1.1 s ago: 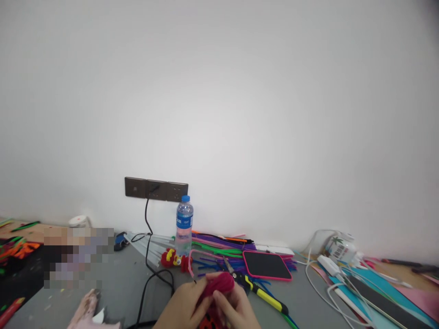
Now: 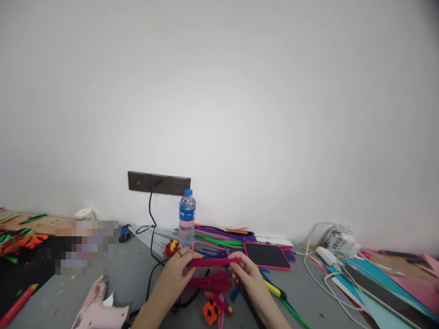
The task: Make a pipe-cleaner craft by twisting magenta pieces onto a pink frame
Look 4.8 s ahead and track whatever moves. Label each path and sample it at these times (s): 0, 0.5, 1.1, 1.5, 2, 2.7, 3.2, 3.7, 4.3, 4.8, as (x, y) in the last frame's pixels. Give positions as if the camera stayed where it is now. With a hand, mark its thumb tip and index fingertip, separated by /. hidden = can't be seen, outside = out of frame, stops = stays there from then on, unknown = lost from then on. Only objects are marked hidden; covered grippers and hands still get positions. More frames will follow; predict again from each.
bundle of magenta pipe cleaners: (214, 262) (212, 273) (203, 258) (207, 262) (208, 261) (211, 265) (213, 268) (214, 270) (214, 281) (214, 281)
left hand: (192, 267)/(204, 259) (198, 278)/(208, 272) (194, 269)/(201, 262) (195, 271)/(202, 263) (195, 272)/(201, 260) (199, 274)/(207, 269) (201, 276)/(207, 271) (206, 273)/(211, 275) (200, 263)/(205, 265) (205, 269)/(211, 269)
right hand: (230, 261)/(229, 261) (221, 268)/(219, 268) (220, 272)/(222, 276) (216, 282)/(211, 287) (211, 282)/(210, 286) (235, 255)/(230, 250) (229, 262)/(220, 255) (220, 262)/(216, 255) (219, 264)/(220, 266) (219, 266)/(217, 258)

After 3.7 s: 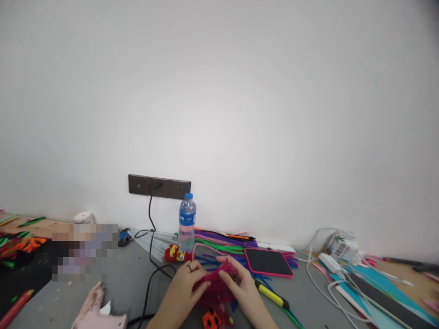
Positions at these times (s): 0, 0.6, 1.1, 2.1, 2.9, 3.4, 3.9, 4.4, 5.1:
bundle of magenta pipe cleaners: (215, 277) (213, 288) stops
magenta pipe cleaner piece: hidden (216, 266) (220, 267) (228, 265) (227, 262) (234, 261) (264, 269) (260, 263) (252, 262)
left hand: (206, 280)/(212, 282) (200, 269)/(206, 271) (206, 276)/(212, 276) (208, 277)/(213, 278) (201, 276)/(206, 281) (198, 274)/(202, 275) (201, 279)/(207, 280) (208, 304)/(213, 304) (198, 285)/(211, 283)
right hand: (221, 269)/(217, 261) (220, 271)/(221, 273) (219, 273)/(217, 264) (221, 268)/(218, 268) (220, 269)/(215, 265) (233, 256)/(228, 262) (263, 249)/(262, 270) (259, 249)/(251, 263) (249, 250)/(242, 265)

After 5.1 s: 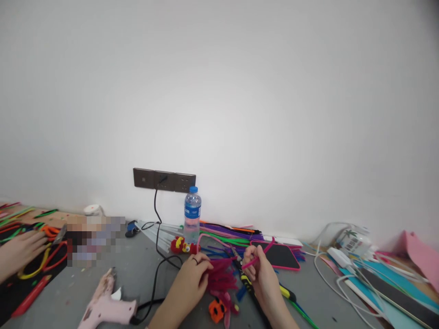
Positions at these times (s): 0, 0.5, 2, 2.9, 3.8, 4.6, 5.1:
magenta pipe cleaner piece: (258, 255) (257, 255) (238, 254) (240, 269) (240, 270) (239, 268) (237, 262)
magenta pipe cleaner piece: hidden (196, 238) (212, 264) (210, 270) (213, 265) (205, 272) (205, 271)
left hand: (204, 275)/(216, 274) (195, 245)/(202, 244) (213, 266)/(217, 272) (221, 275)/(213, 280) (219, 270)/(219, 263) (217, 272)/(220, 268) (216, 270)/(220, 271)
right hand: (255, 243)/(248, 257) (255, 242)/(246, 257) (226, 262)/(227, 256) (222, 269)/(223, 273) (225, 265)/(225, 269) (224, 266)/(227, 271) (226, 263)/(227, 266)

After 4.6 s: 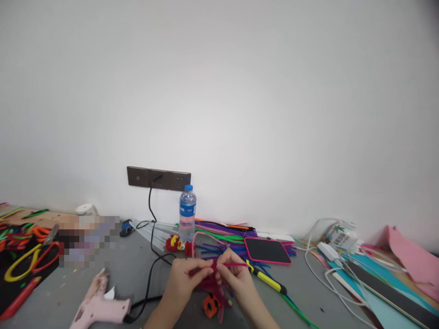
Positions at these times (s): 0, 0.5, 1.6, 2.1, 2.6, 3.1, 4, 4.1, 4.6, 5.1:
magenta pipe cleaner piece: (233, 264) (230, 259) (220, 270) (226, 269) (223, 274) (218, 280) (223, 271) (223, 271) (223, 264) (219, 268)
magenta pipe cleaner piece: (199, 270) (199, 268) (214, 284) (212, 272) (211, 269) (211, 269) (208, 267) (208, 267) (210, 267) (214, 269)
left hand: (211, 268)/(214, 265) (210, 267)/(214, 267) (221, 291)/(217, 294) (214, 267)/(206, 275) (215, 265)/(207, 274) (210, 261)/(206, 274) (212, 267)/(210, 266) (212, 267)/(209, 267) (214, 263)/(210, 267) (220, 273)/(215, 280)
right hand: (217, 263)/(220, 268) (220, 260)/(221, 263) (215, 278)/(215, 282) (217, 267)/(217, 273) (218, 268)/(216, 273) (215, 274)/(211, 279) (217, 268)/(220, 272) (216, 268)/(220, 273) (220, 261)/(222, 265) (218, 261)/(219, 268)

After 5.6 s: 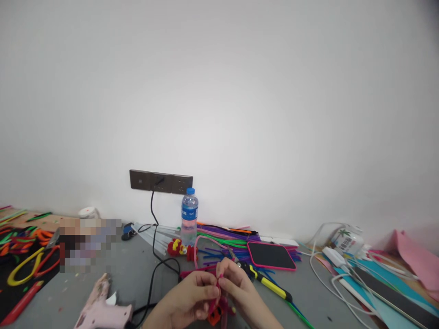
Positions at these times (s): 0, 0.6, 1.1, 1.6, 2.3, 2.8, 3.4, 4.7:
magenta pipe cleaner piece: (220, 285) (221, 282) (220, 288) (222, 288) (224, 283) (222, 273) (221, 276) (234, 255)
magenta pipe cleaner piece: (216, 292) (214, 284) (214, 282) (214, 275) (212, 273) (211, 272) (211, 270) (207, 265)
left hand: (222, 290)/(218, 292) (220, 275)/(214, 285) (217, 268)/(214, 277) (217, 271)/(215, 273) (212, 268)/(208, 271) (216, 269)/(212, 273) (214, 271)/(214, 274) (201, 252)/(199, 248)
right hand: (219, 279)/(220, 280) (220, 269)/(221, 273) (219, 273)/(218, 277) (218, 276)/(218, 283) (214, 280)/(212, 279) (219, 274)/(215, 277) (218, 273)/(217, 280) (238, 252)/(237, 253)

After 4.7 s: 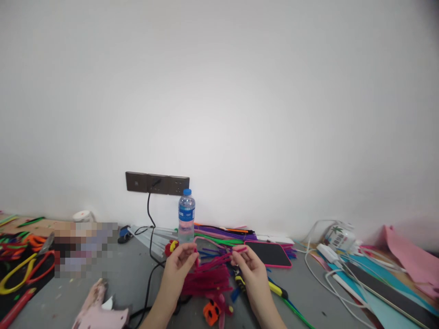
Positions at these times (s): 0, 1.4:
magenta pipe cleaner piece: (230, 255) (240, 268)
left hand: (197, 252)/(195, 248) (210, 276)/(208, 262)
right hand: (234, 252)/(233, 253) (219, 266)/(222, 271)

